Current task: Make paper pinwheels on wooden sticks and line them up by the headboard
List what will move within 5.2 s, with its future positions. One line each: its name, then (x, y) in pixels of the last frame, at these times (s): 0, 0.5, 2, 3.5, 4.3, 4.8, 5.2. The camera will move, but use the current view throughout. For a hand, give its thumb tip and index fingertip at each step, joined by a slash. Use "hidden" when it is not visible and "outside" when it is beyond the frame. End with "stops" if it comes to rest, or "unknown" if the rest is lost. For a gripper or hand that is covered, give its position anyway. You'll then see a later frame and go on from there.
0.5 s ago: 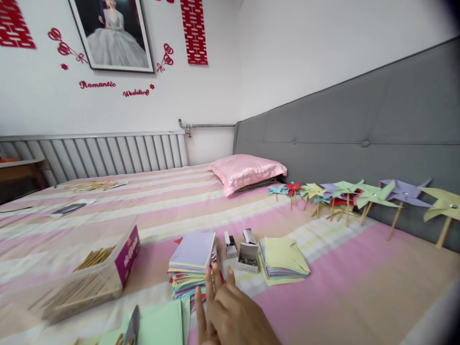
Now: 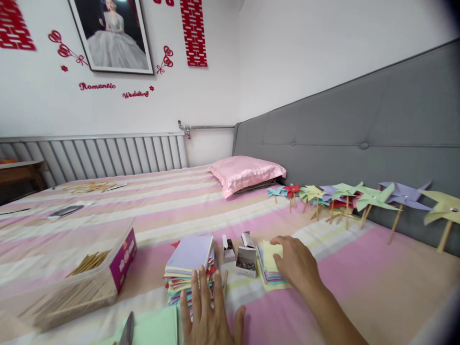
pale yellow slit paper square: (273, 257) (274, 255) (233, 285) (222, 308) (227, 314) stops
left hand: (232, 303)/(218, 273) (232, 304)/(218, 274) (233, 289)/(233, 277) (217, 286)/(222, 271) (226, 299)/(241, 286) (229, 300)/(236, 292) (231, 306)/(239, 293)
right hand: (280, 254)/(273, 243) (284, 268)/(273, 252) (238, 262)/(228, 261) (248, 298)/(234, 298) (248, 326)/(244, 328) (240, 313)/(240, 318) (244, 314)/(244, 316)

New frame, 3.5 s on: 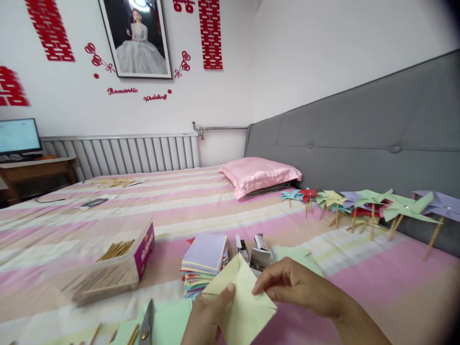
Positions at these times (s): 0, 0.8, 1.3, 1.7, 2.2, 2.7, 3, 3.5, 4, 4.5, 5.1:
pale yellow slit paper square: (241, 302) (243, 309) (243, 312) (243, 311) (244, 310) (234, 295) (235, 296) (241, 300) (242, 304) (225, 292) (224, 297)
left hand: (235, 281)/(238, 268) (245, 294)/(257, 284) (247, 296)/(252, 290) (250, 302)/(256, 291) (253, 306)/(253, 296) (240, 287)/(239, 273) (243, 287)/(243, 274) (243, 288)/(249, 300) (251, 297)/(255, 300) (229, 280)/(234, 275) (235, 285)/(241, 282)
right hand: (267, 295)/(253, 295) (267, 322)/(262, 325) (257, 310)/(257, 315) (261, 312)/(260, 314) (259, 309)/(260, 311) (249, 288)/(243, 248) (248, 285)/(242, 253) (253, 291)/(247, 268) (253, 292)/(245, 271) (258, 266)/(251, 258) (249, 298)/(245, 300)

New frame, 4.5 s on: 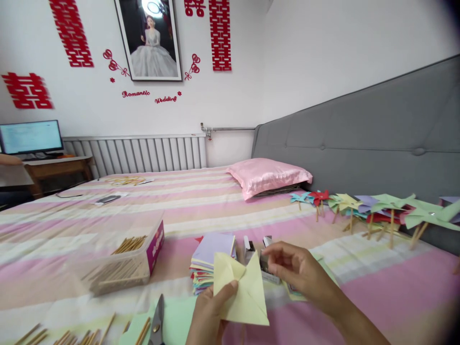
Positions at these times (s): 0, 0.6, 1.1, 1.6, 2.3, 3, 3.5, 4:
pale yellow slit paper square: (241, 288) (243, 291) (244, 292) (245, 291) (247, 291) (247, 291) (256, 303) (250, 297)
left hand: (239, 279)/(243, 275) (246, 284)/(252, 282) (245, 283)/(246, 289) (248, 285)/(252, 289) (252, 288)/(254, 289) (249, 285)/(252, 283) (255, 292)/(262, 287) (248, 286)/(251, 282)
right hand: (269, 266)/(262, 258) (260, 298)/(256, 300) (254, 289)/(257, 295) (253, 286)/(259, 291) (253, 285)/(263, 289) (251, 277)/(257, 256) (259, 292)/(254, 262) (255, 283)/(252, 246)

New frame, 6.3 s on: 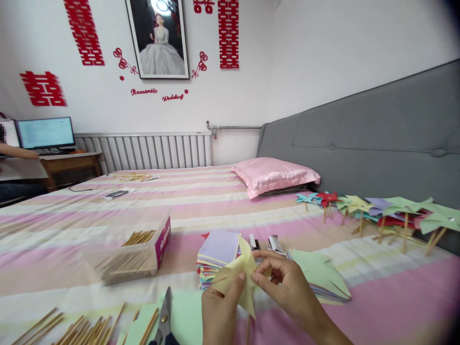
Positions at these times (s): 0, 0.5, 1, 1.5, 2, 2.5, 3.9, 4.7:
pale yellow slit paper square: (243, 274) (245, 272) (250, 278) (260, 288) (266, 303) (245, 281) (240, 268) (239, 268)
left hand: (247, 272)/(245, 271) (251, 272)/(248, 272) (253, 274)/(252, 268) (250, 278)/(252, 278) (266, 304)/(262, 310) (244, 277)/(244, 285) (243, 270)/(244, 272) (245, 271)/(244, 275)
right hand: (254, 274)/(256, 283) (253, 273)/(256, 283) (256, 272)/(259, 250) (266, 283)/(261, 251) (273, 305)/(258, 264) (268, 265)/(268, 241) (249, 274)/(252, 282) (249, 278)/(254, 286)

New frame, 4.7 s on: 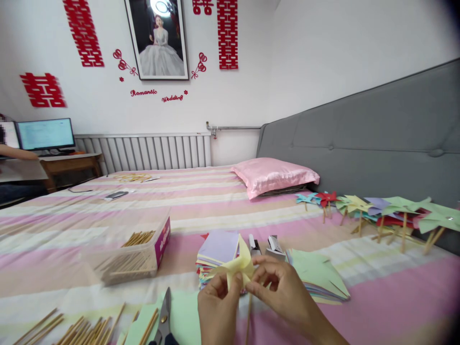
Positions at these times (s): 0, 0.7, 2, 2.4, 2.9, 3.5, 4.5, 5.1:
pale yellow slit paper square: (239, 268) (241, 275) (250, 280) (249, 279) (249, 278) (244, 277) stops
left hand: (244, 272)/(244, 275) (239, 276)/(240, 280) (246, 279)/(248, 285) (246, 279)/(248, 285) (246, 279)/(247, 285) (241, 276)/(243, 280) (243, 277)/(243, 280) (244, 274)/(244, 288)
right hand: (248, 278)/(253, 286) (282, 268)/(268, 268) (283, 275)/(275, 277) (281, 274)/(273, 276) (277, 267)/(269, 270) (269, 292)/(261, 295) (280, 300)/(280, 307) (260, 277)/(262, 281)

